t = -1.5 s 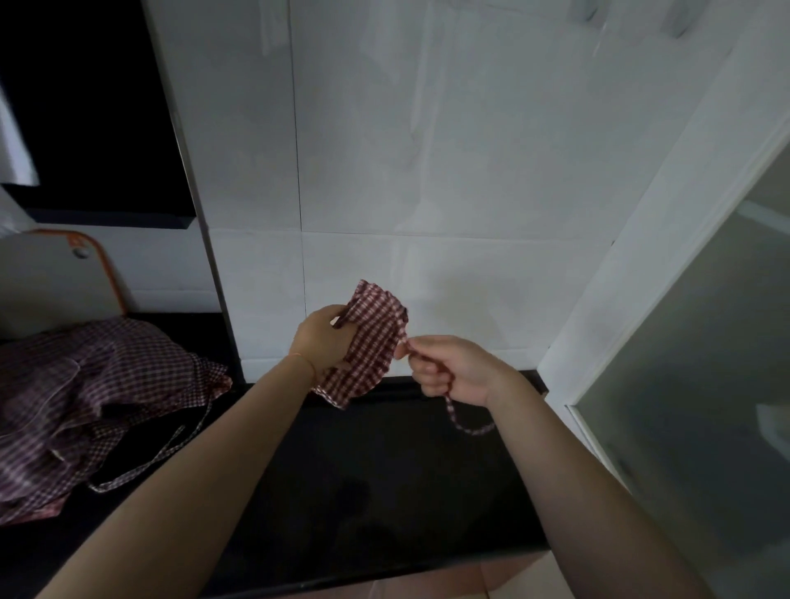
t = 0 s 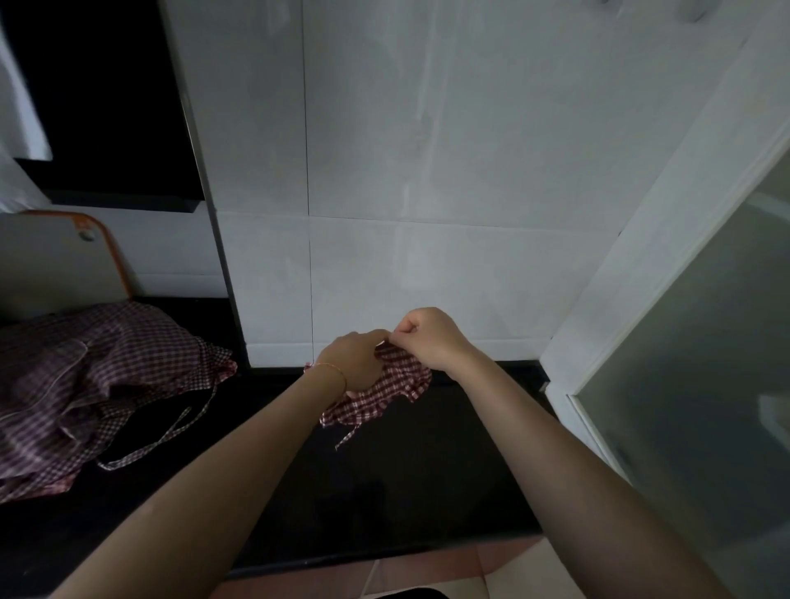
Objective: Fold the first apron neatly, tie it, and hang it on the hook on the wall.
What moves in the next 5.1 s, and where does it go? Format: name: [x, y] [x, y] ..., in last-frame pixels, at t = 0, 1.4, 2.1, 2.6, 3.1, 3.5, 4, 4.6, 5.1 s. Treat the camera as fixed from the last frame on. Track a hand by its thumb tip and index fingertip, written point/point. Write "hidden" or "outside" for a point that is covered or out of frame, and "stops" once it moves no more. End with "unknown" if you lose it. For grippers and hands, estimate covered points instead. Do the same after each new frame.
red checked apron bundle: [381, 382] [392, 434] [398, 461] [388, 459] [388, 456] [386, 454] [381, 457] [379, 460] [378, 463]
left hand: [375, 354]/[391, 340] [371, 421]/[374, 399] [388, 436]/[390, 438] [389, 431]/[394, 427] [388, 442]/[396, 440] [386, 426]/[392, 426] [384, 430]/[388, 434] [373, 445]/[375, 443] [351, 455]/[350, 453]
right hand: [391, 334]/[398, 348] [398, 420]/[401, 437] [406, 439]/[403, 450] [393, 436]/[388, 444] [401, 420]/[394, 421] [395, 438]/[393, 442] [383, 444]/[383, 436] [389, 447]/[388, 439] [402, 443]/[404, 445]

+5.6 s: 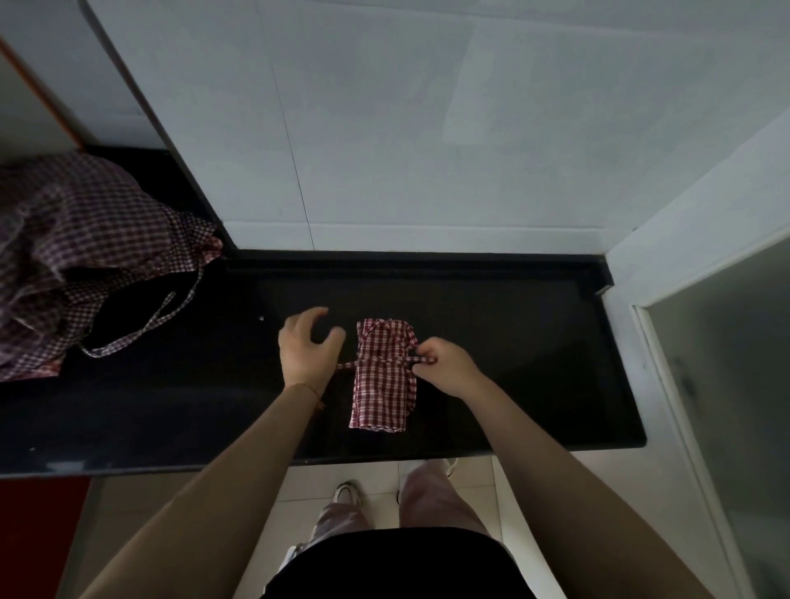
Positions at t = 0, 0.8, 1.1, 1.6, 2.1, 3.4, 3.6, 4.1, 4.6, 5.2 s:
red checked apron bundle: [384, 375] [387, 379] [393, 379] [390, 387] [386, 392] [383, 390] [384, 389] [386, 395] [394, 389] [392, 393]
left hand: [337, 330]/[327, 311] [377, 361]/[372, 378] [365, 356]/[367, 370] [397, 353]/[402, 353] [393, 360]/[399, 369] [391, 362]/[387, 354] [382, 355]/[379, 353] [380, 364]/[383, 375] [390, 370]/[387, 362] [395, 366]/[387, 371]
right hand: [415, 366]/[414, 355] [402, 355]/[405, 355] [416, 356]/[420, 357] [404, 361]/[402, 367] [407, 335]/[395, 338] [388, 363]/[384, 362] [391, 356]/[390, 359] [388, 377]/[388, 356] [399, 365]/[399, 365] [397, 370]/[392, 365]

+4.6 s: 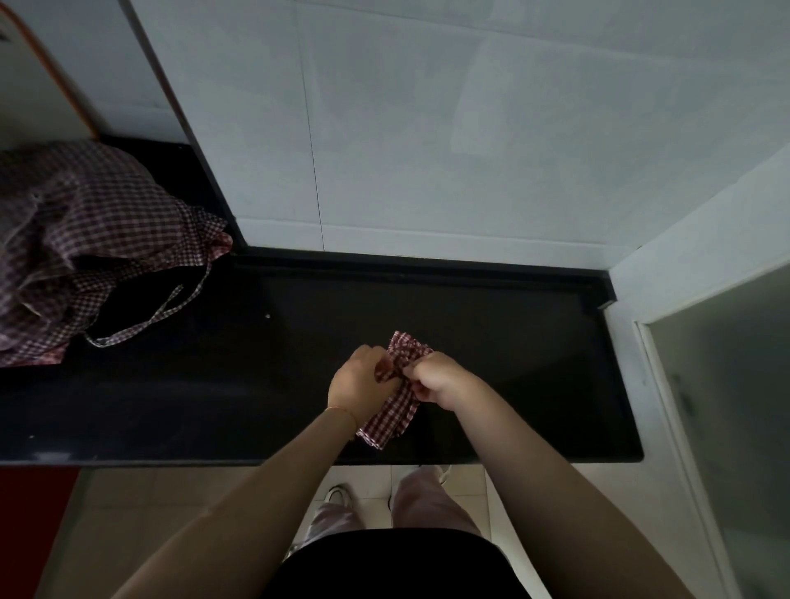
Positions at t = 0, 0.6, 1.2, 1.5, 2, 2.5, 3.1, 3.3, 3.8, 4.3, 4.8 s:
red checked apron bundle: [397, 393] [396, 397] [386, 391] [386, 380] [416, 215] outside outside outside outside hidden hidden
left hand: [395, 374]/[393, 366] [399, 371]/[392, 375] [372, 375]/[370, 389] [376, 367]/[375, 378] [396, 158]/[371, 148] outside unknown
right hand: [404, 369]/[403, 369] [401, 374]/[397, 369] [412, 373]/[411, 368] [412, 355]/[407, 353] [425, 155]/[417, 158] outside outside unknown

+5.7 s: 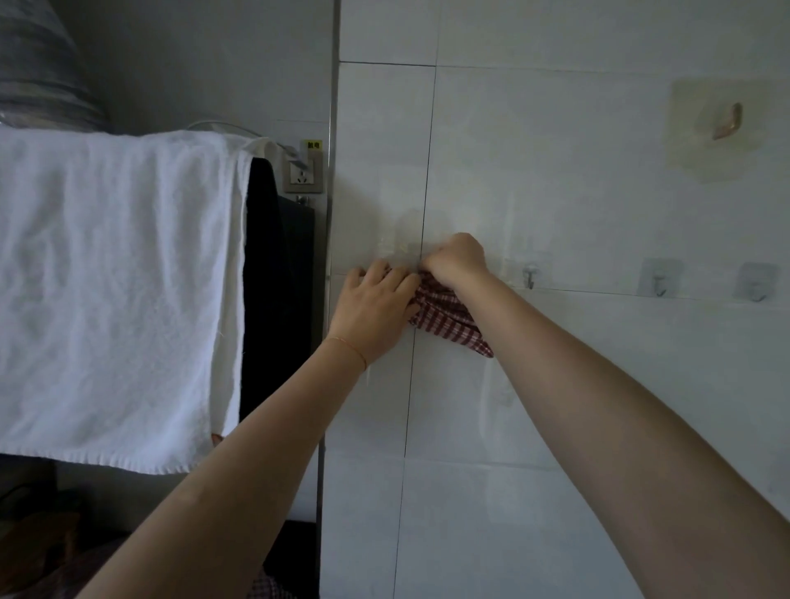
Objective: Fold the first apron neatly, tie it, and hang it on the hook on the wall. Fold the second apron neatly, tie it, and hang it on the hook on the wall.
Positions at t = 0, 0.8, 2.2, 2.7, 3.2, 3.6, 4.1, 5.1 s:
red checked apron bundle: [434, 311] [441, 331] hidden hidden [450, 357] stops
left hand: [414, 303]/[410, 284] [418, 314]/[418, 293] outside [196, 576]/[206, 575] outside outside outside outside
right hand: [424, 264]/[430, 269] [455, 270]/[454, 283] outside [228, 571]/[246, 570] outside outside outside outside

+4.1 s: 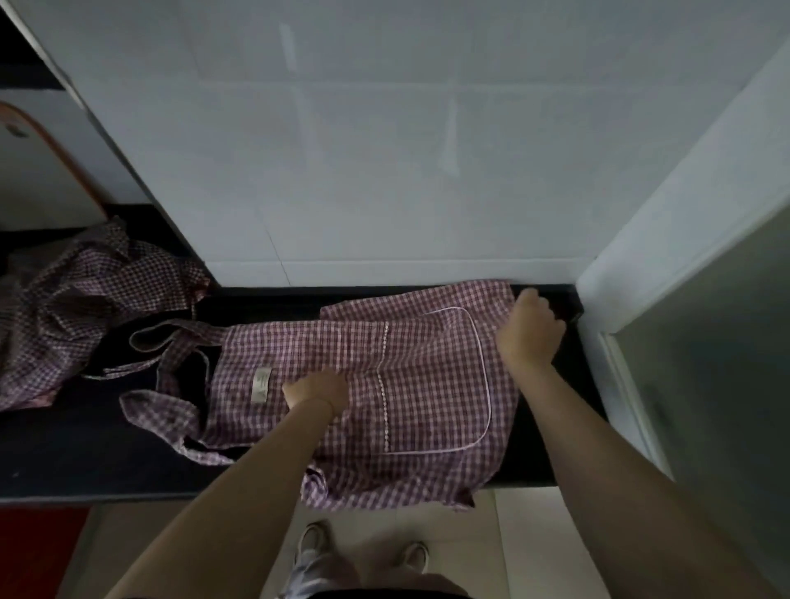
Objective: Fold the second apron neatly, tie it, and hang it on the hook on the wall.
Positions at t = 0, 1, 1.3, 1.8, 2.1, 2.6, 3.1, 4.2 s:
checked apron with white-trimmed pocket: [370, 389] [368, 403] [374, 386] [374, 307] [389, 264] [368, 309] [397, 339] [384, 382]
left hand: [336, 380]/[328, 385] [368, 369]/[373, 370] [372, 343]/[370, 335] [341, 229]/[343, 234] [348, 146]/[328, 176] [407, 57]/[371, 84] [263, 267]/[250, 223] [392, 401]/[386, 370]
right hand: [512, 317]/[518, 309] [461, 376]/[458, 380] [463, 341]/[467, 345] [516, 235]/[516, 247] [559, 178]/[563, 179] [479, 208]/[481, 214] [541, 258]/[528, 262] [471, 388]/[484, 364]

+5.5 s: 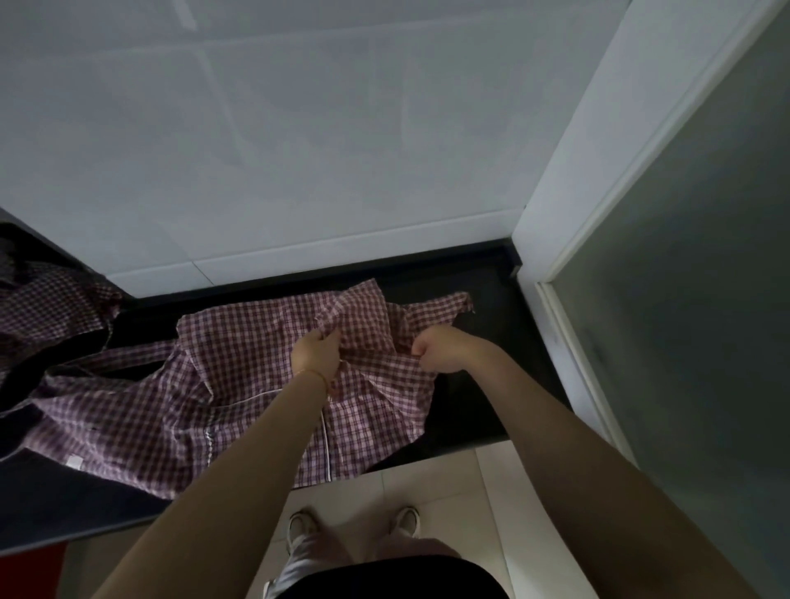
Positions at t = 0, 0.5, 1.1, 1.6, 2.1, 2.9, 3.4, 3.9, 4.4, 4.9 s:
checked apron with white-trimmed pocket: [259, 393] [287, 393] [292, 415] [299, 411] [321, 402] [316, 403] [324, 403] [349, 360] [357, 364] [356, 361]
left hand: [334, 329]/[340, 340] [350, 352]/[355, 371] [335, 401]/[329, 361] [346, 353]/[338, 329] [393, 299]/[400, 304] [369, 327]/[356, 332] [362, 313]/[356, 309] [367, 288]/[366, 260] [347, 335]/[345, 318] [239, 370]/[233, 380]
right hand: [421, 361]/[418, 373] [492, 381]/[511, 375] [432, 364]/[455, 329] [438, 329]/[444, 315] [450, 273]/[441, 288] [486, 317]/[485, 325] [484, 327]/[497, 307] [482, 265]/[502, 248] [445, 358]/[474, 314] [332, 377]/[353, 334]

